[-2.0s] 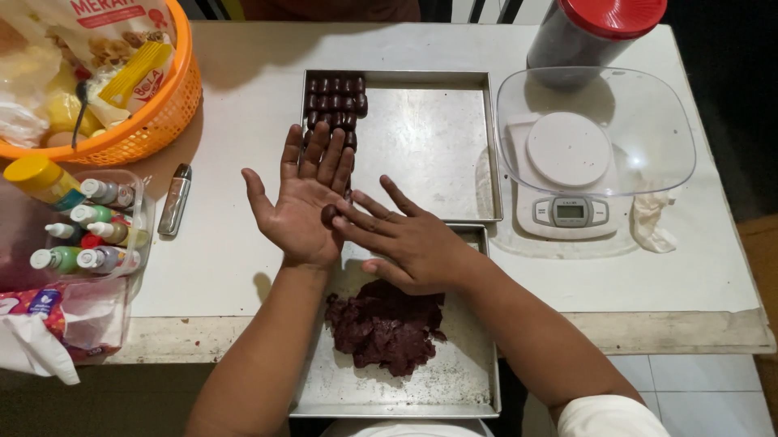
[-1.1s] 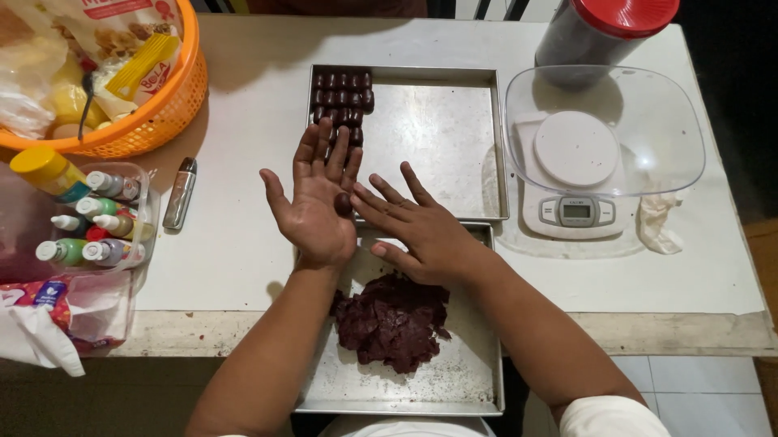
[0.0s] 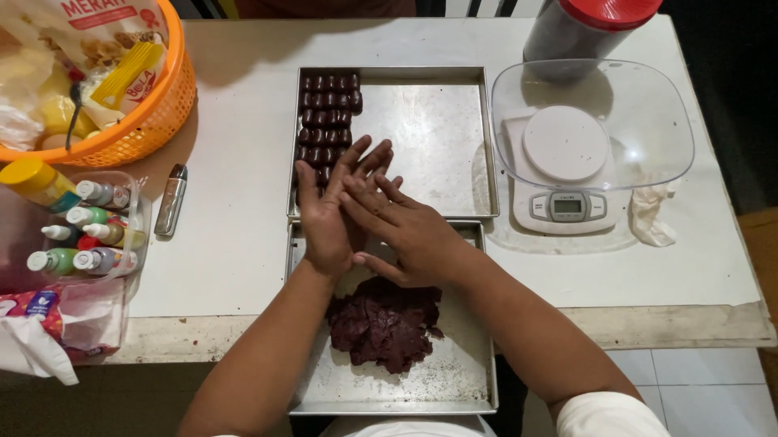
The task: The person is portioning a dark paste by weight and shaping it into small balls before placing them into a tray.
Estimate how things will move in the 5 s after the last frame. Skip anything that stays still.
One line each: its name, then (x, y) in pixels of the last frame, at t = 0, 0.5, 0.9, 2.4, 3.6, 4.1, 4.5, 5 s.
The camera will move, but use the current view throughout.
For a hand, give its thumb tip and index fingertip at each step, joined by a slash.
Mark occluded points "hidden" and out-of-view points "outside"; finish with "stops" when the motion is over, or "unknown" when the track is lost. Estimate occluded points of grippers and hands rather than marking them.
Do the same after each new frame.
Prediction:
small dark paste ball: hidden hidden (370, 200) (356, 202) (330, 218) hidden hidden hidden
left hand: (285, 169)/(359, 135) (258, 168)/(338, 120) (309, 172)/(367, 131) (291, 166)/(376, 132) (257, 167)/(332, 122) (292, 162)/(367, 139) (265, 166)/(333, 129) (280, 166)/(357, 130)
right hand: (349, 261)/(334, 204) (351, 258)/(334, 202) (360, 240)/(364, 165) (366, 245)/(348, 189) (351, 273)/(331, 210) (355, 277)/(327, 225) (350, 291)/(321, 235) (350, 287)/(323, 232)

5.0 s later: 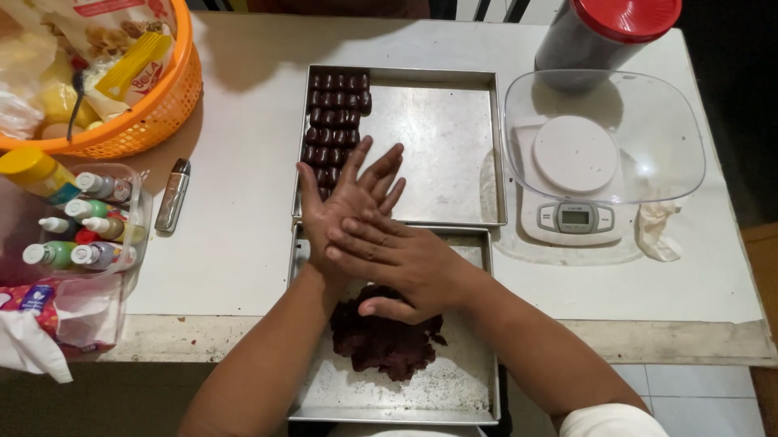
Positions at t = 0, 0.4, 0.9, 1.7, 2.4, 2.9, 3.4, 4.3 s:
small dark paste ball: hidden hidden hidden hidden hidden (354, 198) (345, 226) (333, 233)
left hand: (287, 168)/(366, 133) (293, 160)/(375, 130) (305, 162)/(383, 132) (303, 161)/(381, 128) (267, 165)/(348, 119) (243, 185)/(321, 122) (252, 173)/(325, 119) (237, 180)/(313, 117)
right hand: (354, 294)/(329, 237) (360, 286)/(334, 235) (361, 311)/(332, 250) (365, 306)/(335, 251) (360, 292)/(331, 242) (378, 237)/(363, 185) (375, 264)/(349, 229) (358, 285)/(330, 239)

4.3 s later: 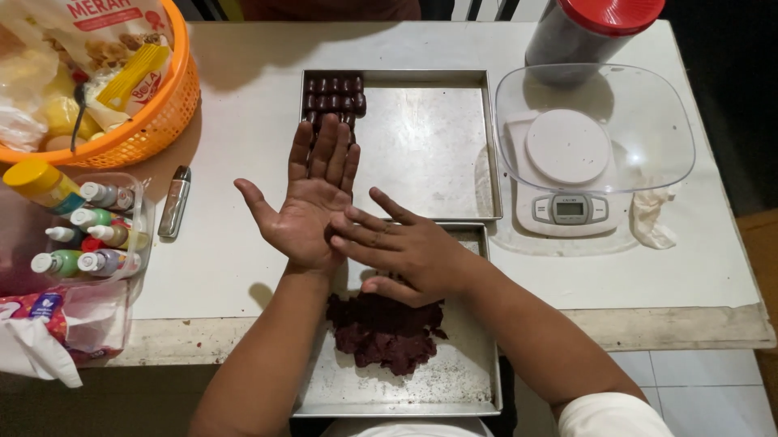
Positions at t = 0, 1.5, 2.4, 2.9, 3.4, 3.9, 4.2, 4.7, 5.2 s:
small dark paste ball: (332, 233) (381, 221) hidden hidden (349, 224) (323, 240) (333, 237) (349, 231) (366, 226)
left hand: (237, 185)/(308, 122) (370, 175)/(425, 166) (260, 181)/(313, 137) (284, 181)/(367, 136) (270, 179)/(333, 130) (222, 187)/(275, 132) (252, 179)/(310, 133) (321, 189)/(396, 158) (299, 183)/(378, 139)
right hand: (358, 284)/(329, 239) (374, 242)/(361, 181) (358, 315)/(328, 255) (359, 268)/(342, 206) (356, 264)/(345, 197) (350, 293)/(322, 250) (346, 292)/(318, 266) (361, 270)/(342, 221) (361, 237)/(351, 202)

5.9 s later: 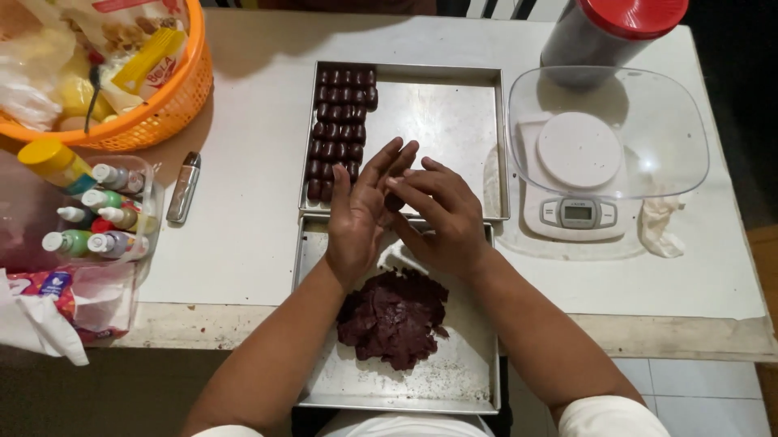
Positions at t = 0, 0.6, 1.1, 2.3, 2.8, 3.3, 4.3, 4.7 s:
small dark paste ball: (394, 200) (383, 217) hidden hidden hidden (346, 217) (357, 224) (359, 219)
left hand: (327, 173)/(398, 137) (311, 164)/(371, 126) (319, 159)/(387, 128) (271, 159)/(347, 111) (318, 157)/(394, 133) (271, 155)/(349, 113) (278, 162)/(353, 127) (274, 166)/(350, 129)
right hand: (384, 209)/(385, 184) (375, 222)/(370, 199) (377, 225)/(360, 210) (361, 247)/(342, 195) (364, 277)/(339, 222) (382, 261)/(349, 218) (393, 256)/(361, 241) (395, 241)/(366, 226)

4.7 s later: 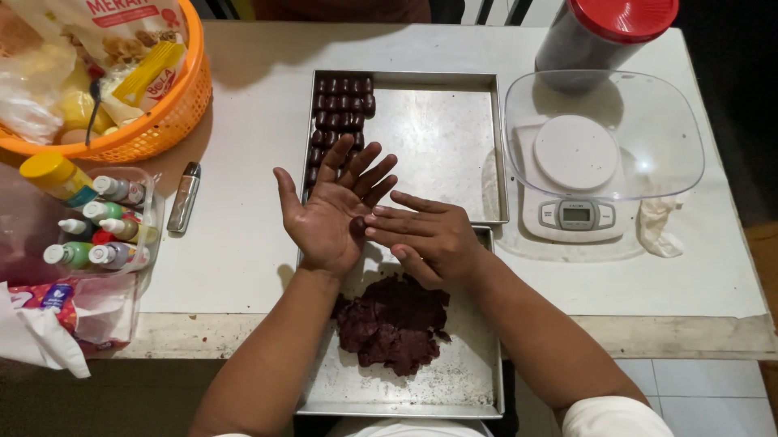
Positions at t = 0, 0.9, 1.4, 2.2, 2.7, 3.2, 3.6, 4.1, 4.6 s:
small dark paste ball: (359, 227) (358, 212) (391, 206) (410, 196) (401, 196) (407, 195) (403, 196) (400, 195) (386, 201)
left hand: (273, 176)/(349, 138) (274, 180)/(357, 132) (325, 189)/(399, 149) (407, 200)/(419, 181) (403, 194)/(407, 180) (406, 189)/(405, 180) (388, 183)/(404, 174) (368, 177)/(393, 159) (307, 171)/(370, 144)
right hand: (395, 248)/(365, 233) (369, 250)/(355, 196) (381, 225)/(385, 164) (419, 192)/(423, 139) (405, 209)/(392, 167) (399, 206)/(404, 162) (398, 208)/(399, 174) (397, 205)/(395, 175) (376, 218)/(361, 196)

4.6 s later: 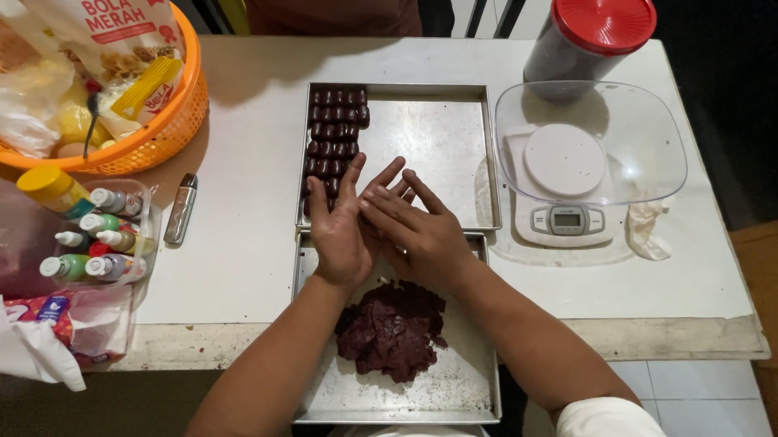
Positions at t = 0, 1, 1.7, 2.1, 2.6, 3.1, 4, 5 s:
small dark paste ball: (383, 211) (354, 224) (339, 228) (356, 224) (377, 219) (395, 215) (394, 202) hidden
left hand: (306, 182)/(367, 155) (262, 189)/(335, 138) (266, 189)/(330, 139) (312, 188)/(380, 156) (327, 192)/(400, 162) (359, 195)/(418, 182) (354, 199)/(400, 164) (279, 191)/(343, 137)
right hand: (373, 227)/(358, 205) (377, 251)/(351, 235) (365, 276)/(340, 235) (368, 299)/(341, 253) (379, 251)/(367, 196) (389, 233)/(384, 176) (397, 213)/(392, 165) (362, 290)/(333, 263)

